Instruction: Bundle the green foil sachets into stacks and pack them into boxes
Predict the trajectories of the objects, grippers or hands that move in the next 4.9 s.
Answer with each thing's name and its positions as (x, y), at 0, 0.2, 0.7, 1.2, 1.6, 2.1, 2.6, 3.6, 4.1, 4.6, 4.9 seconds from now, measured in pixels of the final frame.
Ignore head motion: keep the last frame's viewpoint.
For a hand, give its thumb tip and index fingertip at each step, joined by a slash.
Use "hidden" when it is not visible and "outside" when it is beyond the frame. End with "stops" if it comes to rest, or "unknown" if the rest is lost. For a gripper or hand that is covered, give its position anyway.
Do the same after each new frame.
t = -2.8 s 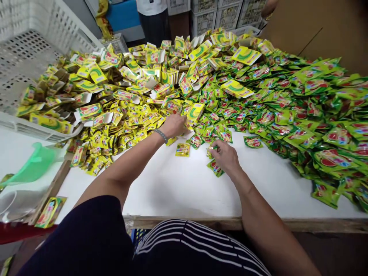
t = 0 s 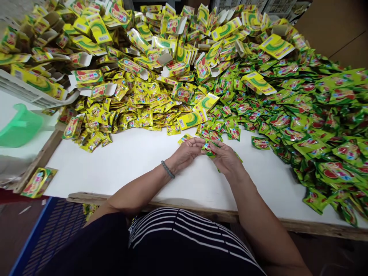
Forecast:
yellow-green printed box: (191, 120) (191, 120) (191, 120) (191, 120) (197, 117) (193, 155) (191, 157) (195, 156) (193, 149) (191, 153) (190, 153)
yellow foil sachet: (185, 140) (188, 140) (193, 141) (206, 137) (212, 139) (204, 145) hidden hidden hidden hidden hidden
green foil sachet: (209, 147) (213, 142) (214, 143) (218, 139) (224, 138) (215, 144) hidden hidden hidden hidden hidden
left hand: (205, 153)/(205, 142) (202, 149)/(203, 139) (195, 143)/(190, 137) (211, 144)/(205, 131) (193, 133)/(194, 112) (200, 154)/(197, 153) (199, 153)/(198, 152) (204, 154)/(201, 148) (199, 145)/(193, 134) (200, 150)/(196, 137) (200, 150)/(191, 138)
right hand: (208, 144)/(209, 143) (208, 141)/(208, 141) (208, 141)/(211, 140) (213, 139)/(215, 138) (216, 138)/(222, 134) (212, 144)/(213, 139) unknown

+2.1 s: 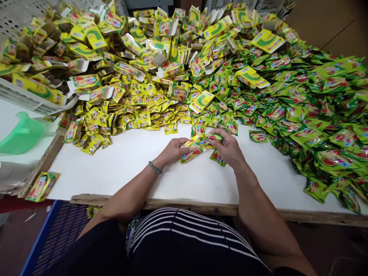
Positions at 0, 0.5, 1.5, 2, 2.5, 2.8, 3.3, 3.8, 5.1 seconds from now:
yellow-green printed box: (190, 151) (188, 152) (192, 151) (188, 145) (185, 149) (185, 149) (188, 153) (179, 154) (108, 169)
left hand: (197, 150)/(195, 149) (196, 149)/(196, 148) (201, 149)/(199, 144) (196, 140)/(190, 131) (197, 145)/(193, 134) (197, 146)/(188, 135) (200, 150)/(194, 138) (192, 141)/(191, 135) (188, 124)/(188, 123)

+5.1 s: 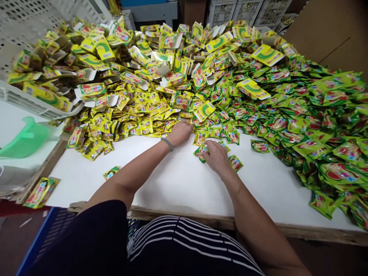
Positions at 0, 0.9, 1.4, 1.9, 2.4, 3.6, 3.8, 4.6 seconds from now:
yellow-green printed box: (205, 111) (205, 111) (199, 120) (191, 148) (194, 154) (198, 159) (198, 155) (193, 158)
green foil sachet: (201, 152) (206, 146) (205, 146) (203, 150) (214, 146) hidden hidden hidden
left hand: (190, 132)/(190, 131) (208, 126)/(203, 126) (203, 123)/(195, 120) (194, 144)/(185, 142) (197, 146)/(196, 149) (206, 152)/(201, 147) (205, 148)/(198, 141) (201, 148)/(193, 140)
right hand: (202, 150)/(202, 145) (209, 141)/(213, 144) (207, 142)/(207, 145) (203, 145)/(207, 146) (216, 139)/(220, 141) (205, 142)/(204, 151) (206, 142)/(202, 146) (202, 145)/(199, 143)

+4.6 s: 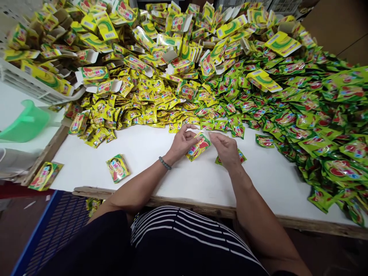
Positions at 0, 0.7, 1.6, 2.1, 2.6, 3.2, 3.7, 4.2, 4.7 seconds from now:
yellow-green printed box: (198, 147) (199, 148) (188, 149) (133, 172) stops
yellow foil sachet: hidden hidden hidden (174, 128) (189, 133) (194, 142) (195, 141) (200, 139) hidden
green foil sachet: hidden hidden (225, 143) (222, 143) (213, 140) (204, 141) (205, 140) (211, 136) (235, 133)
left hand: (206, 139)/(198, 130) (206, 139)/(200, 132) (198, 138)/(198, 129) (171, 137)/(169, 132) (195, 133)/(189, 134) (205, 140)/(199, 138) (177, 52)/(168, 56) (194, 72)/(187, 60) (199, 98)/(195, 95)
right hand: (207, 136)/(204, 134) (207, 139)/(207, 137) (197, 142)/(192, 137) (219, 143)/(223, 136) (210, 138)/(213, 141) (201, 139)/(206, 137) (204, 138)/(202, 142) (209, 137)/(209, 139) (228, 130)/(227, 132)

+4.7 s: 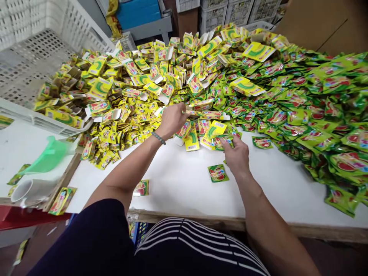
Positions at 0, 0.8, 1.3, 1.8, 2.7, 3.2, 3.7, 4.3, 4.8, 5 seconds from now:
yellow-green printed box: (183, 129) (190, 173) (188, 164) (190, 168) (187, 169) (184, 166) (182, 158) (183, 165) stops
green foil sachet: (225, 141) (211, 153) (208, 154) (201, 153) hidden hidden hidden hidden hidden hidden
left hand: (189, 113)/(185, 111) (182, 178)/(190, 163) (195, 163)/(190, 160) (197, 165)/(194, 159) (194, 165)/(190, 159) (188, 159)/(188, 153) (182, 152)/(181, 144) (186, 158)/(182, 149) (187, 159)/(185, 151) (188, 160)/(187, 151)
right hand: (220, 138)/(221, 140) (208, 146)/(211, 147) (205, 150)/(205, 146) (198, 150)/(203, 148) (193, 156)/(191, 158) (189, 157)/(193, 144) (192, 154)/(195, 146) (188, 156)/(187, 151) (190, 157)/(191, 153) (191, 157)/(191, 154)

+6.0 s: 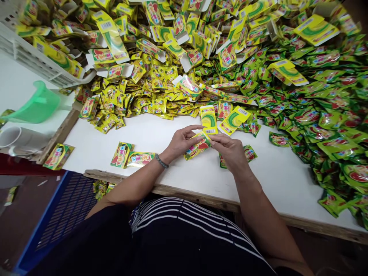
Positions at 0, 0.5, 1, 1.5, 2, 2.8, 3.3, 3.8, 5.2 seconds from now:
yellow-green printed box: (197, 146) (197, 143) (196, 145) (196, 146) (194, 150) (140, 140) stops
yellow-green printed box: (234, 120) (234, 120) (234, 120) (234, 120) (234, 120) (227, 118) (225, 109) (174, 129) (155, 142)
yellow-green printed box: (208, 120) (208, 120) (208, 120) (208, 120) (208, 120) (208, 120) (208, 120) (199, 124) (175, 159)
left hand: (207, 140)/(206, 130) (202, 133)/(202, 125) (204, 139)/(205, 132) (204, 134)/(202, 128) (205, 137)/(205, 130) (199, 125)/(218, 110) (225, 120)/(222, 100) (180, 123)/(177, 123) (158, 133)/(163, 137)
right hand: (209, 143)/(206, 137) (211, 140)/(208, 136) (209, 145)/(209, 142) (209, 142)/(207, 141) (205, 139)/(200, 135) (236, 132)/(239, 116) (221, 125)/(219, 120) (201, 137)/(205, 131) unknown

